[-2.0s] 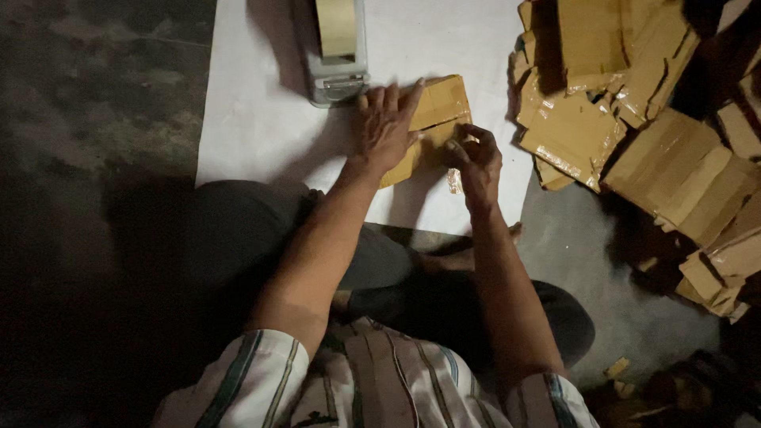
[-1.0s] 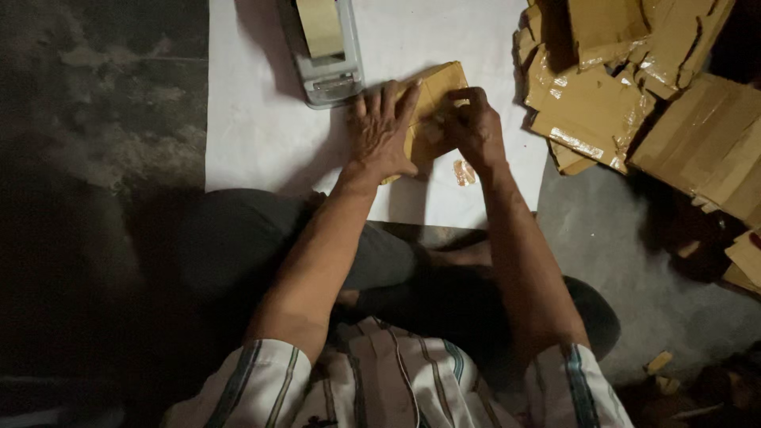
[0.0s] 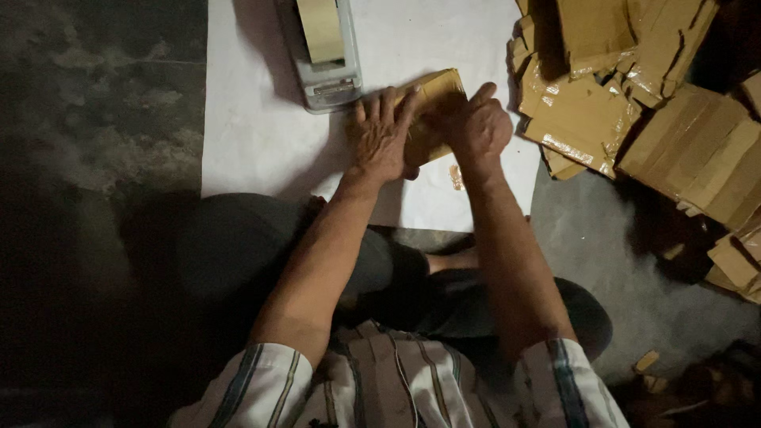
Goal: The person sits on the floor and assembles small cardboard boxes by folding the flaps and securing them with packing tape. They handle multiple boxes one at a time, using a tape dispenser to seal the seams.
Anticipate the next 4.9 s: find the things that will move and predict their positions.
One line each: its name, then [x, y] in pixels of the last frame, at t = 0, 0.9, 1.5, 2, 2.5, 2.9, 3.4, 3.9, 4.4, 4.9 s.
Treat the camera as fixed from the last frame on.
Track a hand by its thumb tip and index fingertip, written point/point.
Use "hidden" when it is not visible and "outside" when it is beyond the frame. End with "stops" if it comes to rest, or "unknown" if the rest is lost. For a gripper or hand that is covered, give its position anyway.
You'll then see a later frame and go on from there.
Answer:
small taped brown cardboard box: [423, 121] [422, 119] [424, 105] [432, 149] [424, 146] [422, 153] [415, 173] [412, 158] [416, 158] [446, 173]
strip of clear packing tape: hidden hidden hidden hidden hidden hidden hidden hidden [351, 84] [360, 100]
left hand: [402, 164]/[412, 84] [416, 172]/[411, 82] [422, 159]/[400, 74] [408, 193]/[430, 107] [392, 162]/[373, 105] [392, 138]/[387, 108] [401, 135]/[397, 114] [394, 107]/[388, 99] [382, 106]/[380, 99] [407, 122]/[401, 113]
right hand: [435, 118]/[490, 96] [423, 156]/[431, 110] [431, 172]/[459, 122] [438, 166]/[457, 117] [438, 161]/[471, 135] [438, 175]/[478, 157] [440, 172]/[469, 163] [362, 70]/[373, 71] [369, 80]/[372, 88] [357, 97]/[366, 101]

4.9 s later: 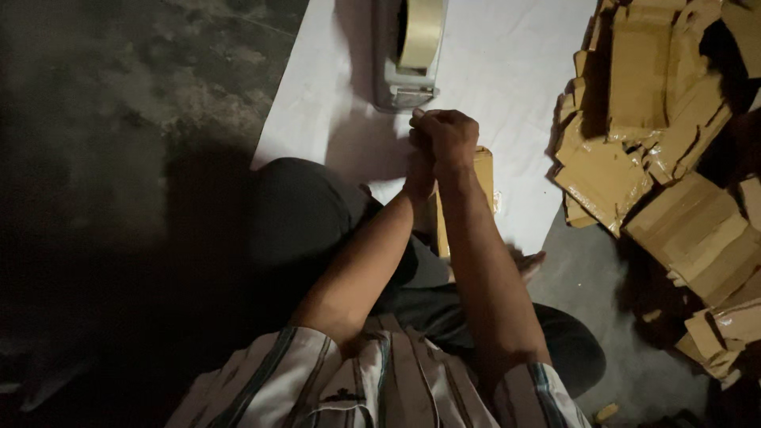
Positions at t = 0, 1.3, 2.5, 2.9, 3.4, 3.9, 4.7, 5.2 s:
small taped brown cardboard box: [466, 200] [491, 219] [493, 219] [490, 221] [492, 221] [492, 222] [477, 213] [496, 183]
strip of clear packing tape: [419, 113] [506, 169] [514, 174] [509, 174] [507, 172] [499, 175] [494, 173] hidden
left hand: [442, 143]/[437, 133] [473, 183]/[494, 164] [495, 181]/[493, 175] [488, 179]/[485, 177] [480, 193]/[493, 173] [498, 190]/[490, 175] [477, 185]/[499, 158] [472, 138]/[453, 141]
right hand: [418, 110]/[423, 115] [513, 172]/[516, 157] [526, 163]/[525, 158] [525, 161]/[523, 160] [521, 176]/[521, 169] [513, 172]/[516, 165] [518, 187]/[541, 178] [538, 198]/[549, 189]

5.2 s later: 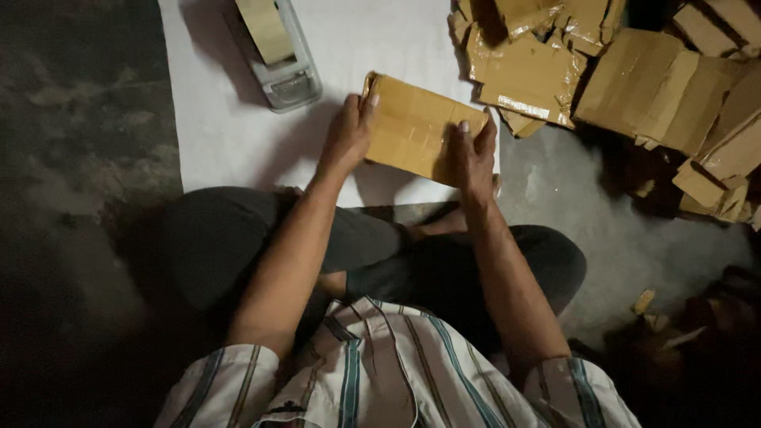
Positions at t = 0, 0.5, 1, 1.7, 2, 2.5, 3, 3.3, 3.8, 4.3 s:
small taped brown cardboard box: [421, 131] [415, 135] [418, 117] [425, 107] [419, 116] [421, 112] [426, 107] [422, 105] [408, 105] [483, 27]
left hand: [374, 98]/[365, 109] [366, 91]/[363, 97] [349, 77]/[347, 73] [377, 94]/[374, 63] [367, 73]/[364, 54] [352, 85]/[353, 76] [411, 158]/[370, 62] [414, 175]/[396, 58] [411, 171]/[399, 55] [398, 156]/[392, 92]
right hand: [465, 127]/[479, 111] [465, 112]/[470, 92] [471, 91]/[484, 65] [481, 100]/[510, 64] [476, 94]/[490, 54] [364, 170]/[381, 108] [479, 92]/[474, 87] [461, 96]/[460, 85] [443, 106]/[449, 90] [508, 98]/[498, 97]

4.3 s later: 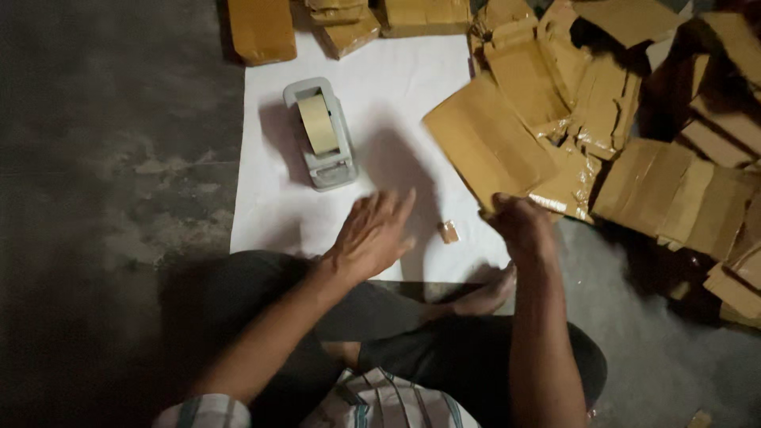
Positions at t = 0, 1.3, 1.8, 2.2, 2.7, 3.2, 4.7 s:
brown cardboard box with torn loose flaps: [671, 196] [671, 196] [671, 196] [671, 196] [671, 196] [680, 177] [673, 253]
left hand: [407, 246]/[405, 192] [407, 246]/[411, 210] [394, 252]/[406, 214] [394, 249]/[407, 210] [395, 248]/[408, 211] [390, 251]/[404, 212] [407, 237]/[406, 208]
right hand: [512, 200]/[504, 198] [483, 247]/[486, 232] [481, 224]/[485, 209] [476, 220]/[481, 206] [569, 216]/[573, 205] [633, 211]/[634, 208] [732, 290]/[729, 282]

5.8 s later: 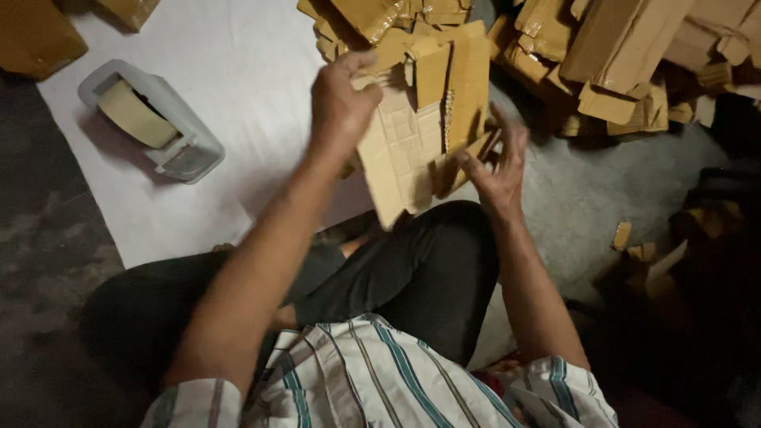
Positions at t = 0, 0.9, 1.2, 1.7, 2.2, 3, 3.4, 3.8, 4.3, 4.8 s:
brown cardboard box with torn loose flaps: [426, 121] [412, 153] [352, 168] [343, 184] [336, 210] [321, 221] [312, 224] [318, 232] [311, 230] [297, 239]
left hand: [382, 85]/[374, 45] [436, 200]/[344, 105] [389, 191]/[282, 119] [363, 227]/[281, 157] [342, 230]/[290, 162] [319, 208]/[312, 154] [333, 213]/[309, 154] [318, 191]/[323, 158] [339, 213]/[306, 156] [298, 216]/[265, 193]
right hand: [462, 157]/[496, 105] [409, 169]/[463, 132] [380, 181]/[430, 125] [355, 201]/[400, 131] [355, 195]/[380, 152] [347, 215]/[374, 162] [351, 213]/[370, 168] [350, 221]/[369, 166] [357, 232]/[357, 178] [360, 259]/[351, 213]

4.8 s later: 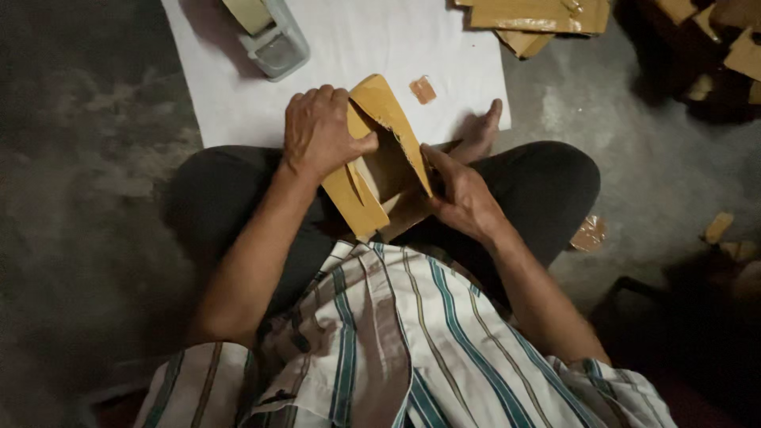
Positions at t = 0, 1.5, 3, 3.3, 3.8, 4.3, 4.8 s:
brown cardboard box with torn loose flaps: [376, 160] [402, 152] [416, 179] [414, 181] [399, 177] [391, 183] [409, 185]
left hand: [369, 139]/[339, 109] [387, 147]/[317, 66] [373, 188]/[351, 116] [396, 190]/[377, 121] [381, 148]/[391, 129] [370, 152]/[415, 116] [386, 168]/[406, 113]
right hand: [429, 197]/[428, 144] [375, 158]/[366, 149] [377, 215]/[374, 199] [367, 224]/[363, 196] [374, 216]/[399, 169] [396, 212]/[426, 153] [500, 159]/[502, 140]

